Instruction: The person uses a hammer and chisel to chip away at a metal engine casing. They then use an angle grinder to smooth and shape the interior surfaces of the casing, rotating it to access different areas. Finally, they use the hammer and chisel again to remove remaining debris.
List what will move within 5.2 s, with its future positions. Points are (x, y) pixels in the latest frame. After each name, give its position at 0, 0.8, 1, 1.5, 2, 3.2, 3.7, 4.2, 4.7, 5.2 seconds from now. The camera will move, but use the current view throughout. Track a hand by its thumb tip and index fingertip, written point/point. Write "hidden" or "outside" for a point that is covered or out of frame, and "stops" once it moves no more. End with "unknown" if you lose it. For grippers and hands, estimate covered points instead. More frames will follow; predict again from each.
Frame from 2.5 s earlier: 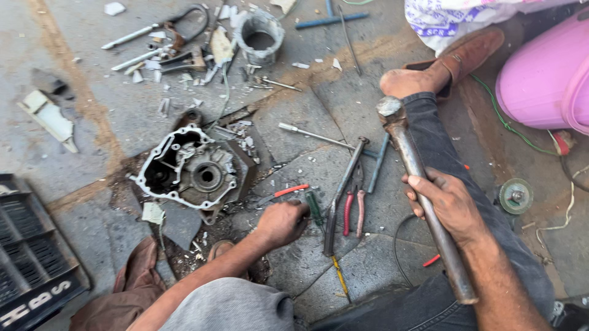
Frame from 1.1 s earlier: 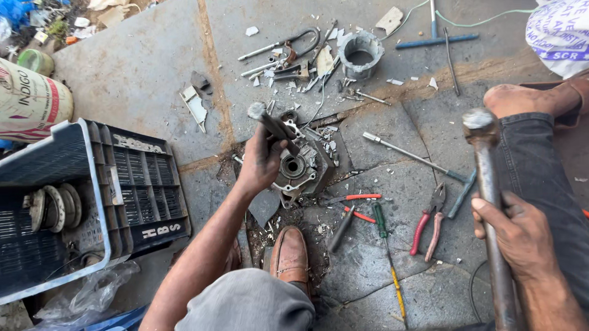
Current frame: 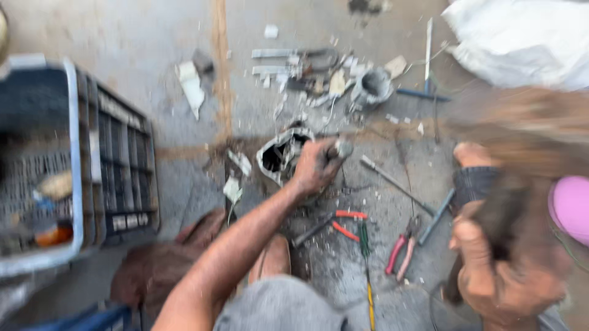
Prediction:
metal-handled hammer: (502, 207) (395, 247) (391, 251) (386, 255) (464, 205) (402, 249) (395, 249) (388, 247) (380, 240) (383, 242)
long steel chisel: (331, 154) (319, 137) (320, 135) (330, 130) (341, 144) (315, 178) (349, 244) (359, 250) (336, 245) (336, 245)
left hand: (344, 151)/(341, 146) (337, 137)/(317, 154) (339, 137)/(319, 154) (350, 137)/(329, 152) (353, 151)/(333, 152) (339, 189)/(332, 178) (345, 255)/(343, 249) (354, 267)/(354, 244) (295, 182)/(250, 152) (302, 189)/(286, 150)
right hand: (464, 217)/(522, 172) (383, 245)/(389, 237) (380, 245)/(386, 237) (383, 240)/(379, 241) (446, 228)/(452, 221) (386, 241)/(391, 243) (381, 243)/(386, 245) (379, 241)/(389, 247) (376, 236)/(385, 241) (371, 237)/(379, 239)

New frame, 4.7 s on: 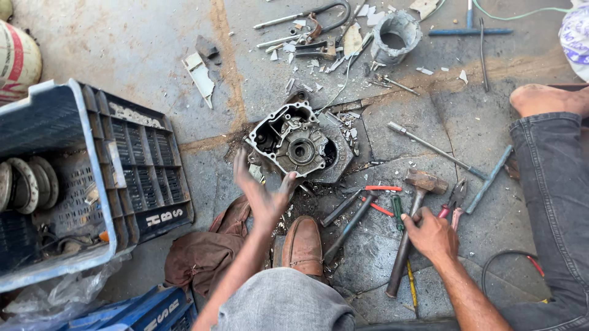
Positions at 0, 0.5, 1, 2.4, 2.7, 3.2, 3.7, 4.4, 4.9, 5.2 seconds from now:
metal-handled hammer: (410, 222) (412, 225) (419, 231) stops
metal engine casing: (291, 143) (305, 140) (307, 141) (306, 157) stops
angle grinder: hidden hidden hidden outside outside outside outside (531, 273) (491, 235) (469, 224)
left hand: (297, 175)/(246, 151) (309, 180)/(286, 142) (307, 179)/(286, 145) (98, 279)/(47, 247) outside outside outside outside/(451, 282) (466, 316)/(447, 261) (458, 311)/(430, 251)
right hand: (405, 219)/(418, 223) (398, 221)/(409, 221) (416, 208)/(428, 202) outside (551, 249)/(583, 236) (578, 245)/outside outside outside/(490, 238) (557, 245)/(473, 227) (537, 217)/(462, 206)

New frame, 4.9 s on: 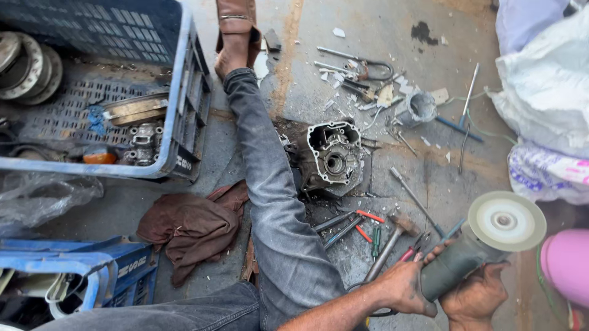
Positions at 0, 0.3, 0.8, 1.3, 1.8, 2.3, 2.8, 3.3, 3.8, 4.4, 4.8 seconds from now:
angle grinder: (471, 250) (459, 239) (434, 246) (408, 220) (399, 203) (393, 189) (392, 183) (396, 179) (397, 179) (390, 185) (390, 185)
left hand: (430, 314)/(417, 273) (432, 305)/(409, 262) (328, 166)/(303, 127) (314, 163)/(305, 123) (322, 183)/(300, 122) stops
right hand: (513, 262)/(454, 246) (505, 243)/(447, 230) (423, 246)/(426, 236) (396, 227)/(401, 219) (385, 209)/(394, 193) (376, 194)/(393, 173) (376, 191)/(393, 169) (383, 187)/(404, 161) (382, 190)/(406, 161) (375, 192)/(397, 169) (376, 192)/(402, 167)

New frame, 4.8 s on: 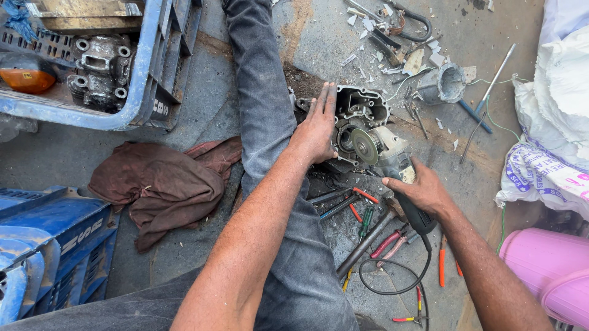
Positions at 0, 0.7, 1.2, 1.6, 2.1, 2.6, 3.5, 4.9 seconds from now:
right hand: (386, 182)/(414, 160) (383, 183)/(399, 159) (382, 182)/(401, 160) (382, 184)/(401, 162) (385, 185)/(409, 163) (385, 184)/(400, 165) stops

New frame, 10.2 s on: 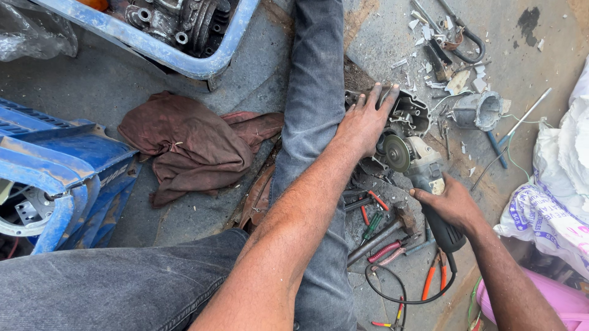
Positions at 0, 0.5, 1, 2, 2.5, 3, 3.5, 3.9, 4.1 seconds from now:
metal engine casing: (393, 129) (393, 129) (392, 130) (391, 129) (390, 131) (389, 130) (391, 142) (384, 144) (383, 143)
angle grinder: (428, 189) (427, 189) (427, 191) (425, 188) (423, 189) (444, 221) (428, 286) (408, 301) (404, 298)
left hand: (368, 152)/(397, 86) (369, 154)/(396, 87) (368, 154)/(397, 87) (366, 152)/(395, 85) (366, 151)/(393, 85) (364, 156)/(391, 83) (385, 132)/(402, 85) (389, 133)/(399, 108) (384, 139)/(399, 107)
right hand: (414, 194)/(430, 182) (412, 193)/(429, 181) (413, 195)/(429, 182) (410, 192)/(423, 178) (410, 195)/(422, 181) (432, 226)/(442, 221) (417, 296)/(417, 289) (397, 307)/(396, 305) (391, 306)/(393, 300)

